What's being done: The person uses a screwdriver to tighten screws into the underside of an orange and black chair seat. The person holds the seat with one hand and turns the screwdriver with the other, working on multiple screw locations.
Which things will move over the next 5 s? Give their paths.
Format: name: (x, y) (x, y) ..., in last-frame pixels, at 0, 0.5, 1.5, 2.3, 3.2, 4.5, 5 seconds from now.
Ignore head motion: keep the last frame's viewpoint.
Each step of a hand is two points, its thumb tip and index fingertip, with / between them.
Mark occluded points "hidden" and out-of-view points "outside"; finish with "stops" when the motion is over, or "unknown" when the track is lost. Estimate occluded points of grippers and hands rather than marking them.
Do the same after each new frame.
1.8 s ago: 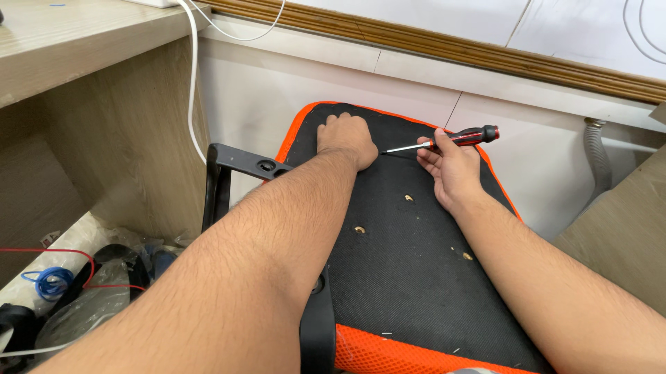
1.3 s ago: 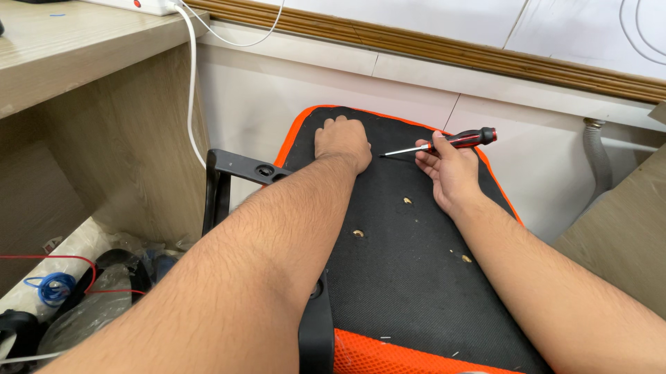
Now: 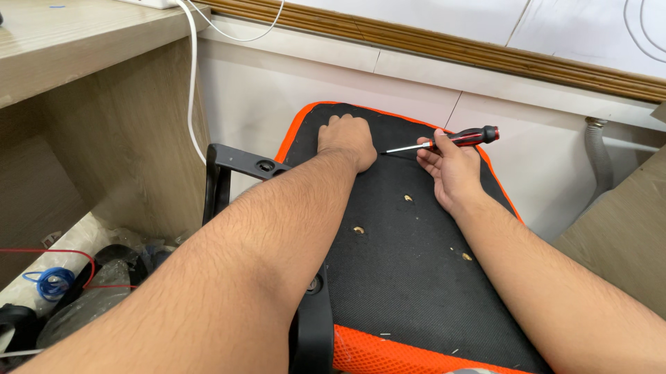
red and black screwdriver: (445, 141) (445, 142) (445, 142) (513, 140) (493, 126) (467, 180) (453, 185)
left hand: (364, 150)/(357, 145) (369, 145)/(355, 140) (362, 149)/(364, 135) (366, 149)/(366, 139) (372, 153)/(370, 144) (376, 154)/(375, 149) (376, 152)/(374, 150)
right hand: (440, 130)/(433, 134) (440, 132)/(433, 136) (440, 132)/(433, 136) (516, 121)/(506, 126) (507, 93)/(513, 93) (480, 104)/(459, 137) (453, 116)/(441, 147)

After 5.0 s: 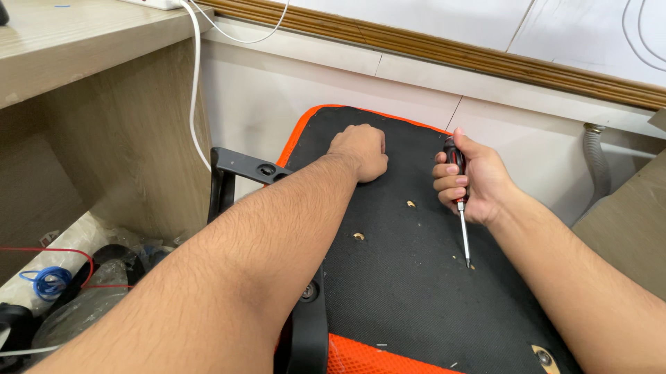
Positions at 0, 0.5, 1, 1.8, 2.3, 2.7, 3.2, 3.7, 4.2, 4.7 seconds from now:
red and black screwdriver: (459, 195) (450, 229) (496, 134) (478, 117) (465, 112) (470, 114) hidden hidden hidden hidden
left hand: (381, 160)/(380, 158) (371, 154)/(379, 152) (375, 157)/(378, 147) (381, 160)/(379, 150) (381, 160)/(378, 150) (379, 160)/(378, 149) (363, 137)/(364, 129) (455, 169)/(450, 129) (449, 197)/(432, 165) (449, 183)/(439, 142)
right hand: (460, 126)/(447, 157) (452, 162)/(436, 189) (544, 69)/(515, 93) (525, 56)/(498, 84) (496, 53)/(478, 64) (502, 55)/(487, 71) (376, 170)/(377, 172) (394, 214)/(374, 181) (395, 221)/(366, 182) (401, 192)/(379, 151)

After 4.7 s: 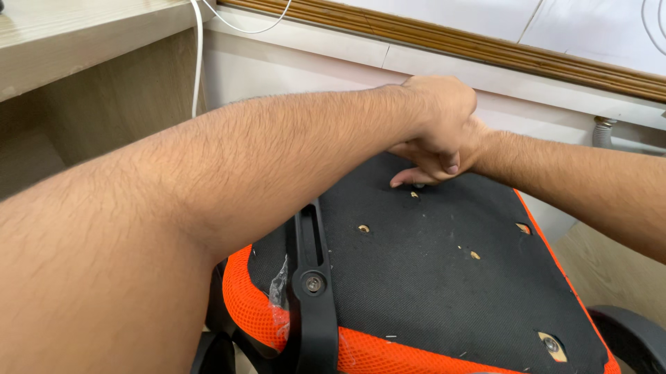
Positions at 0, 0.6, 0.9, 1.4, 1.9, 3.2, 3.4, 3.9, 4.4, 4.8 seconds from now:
red and black screwdriver: hidden hidden (427, 141) (433, 143) (465, 123) (480, 98) (476, 97) (477, 103) stops
left hand: (451, 176)/(441, 134) (466, 153)/(451, 108) (454, 152)/(427, 136) (414, 169)/(419, 141) (450, 151)/(434, 113) (417, 174)/(398, 150) stops
right hand: (402, 186)/(380, 144) (400, 165)/(397, 147) (420, 133)/(420, 133) (438, 148)/(421, 134) (457, 124)/(457, 112) (482, 82)/(472, 97) (482, 75)/(474, 83) (512, 45)/(500, 55) (523, 32)/(501, 56) (533, 35)/(497, 57)

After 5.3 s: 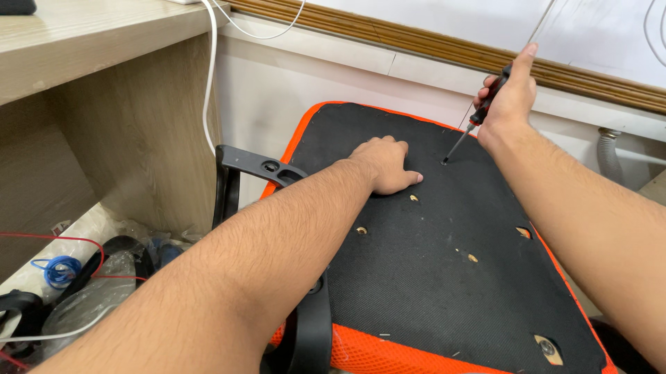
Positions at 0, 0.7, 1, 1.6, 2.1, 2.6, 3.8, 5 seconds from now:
red and black screwdriver: (481, 112) (478, 111) (479, 110) (481, 112) (483, 112) (483, 113) (455, 113) (472, 114)
right hand: (536, 49)/(505, 71) (533, 52)/(500, 71) (525, 52)/(499, 71) (534, 55)/(497, 76) (542, 63)/(499, 78) (544, 69)/(496, 87) (442, 137)/(443, 138) (448, 145)/(447, 141)

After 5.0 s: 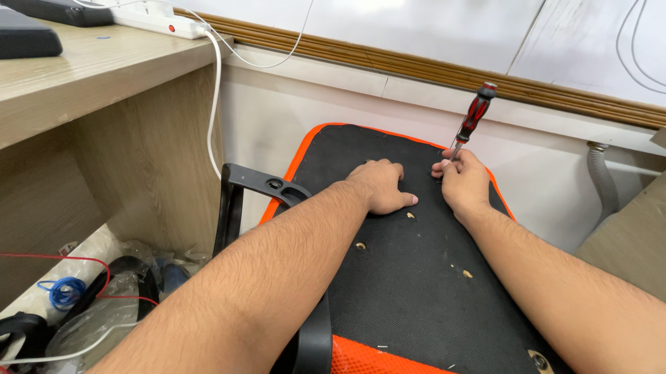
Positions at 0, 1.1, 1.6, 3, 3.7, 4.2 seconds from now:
red and black screwdriver: (465, 132) (472, 136) (477, 136) (482, 141) (463, 137) (464, 136)
left hand: (414, 202)/(397, 178) (417, 203)/(405, 178) (417, 203)/(405, 180) (405, 192)/(389, 174) stops

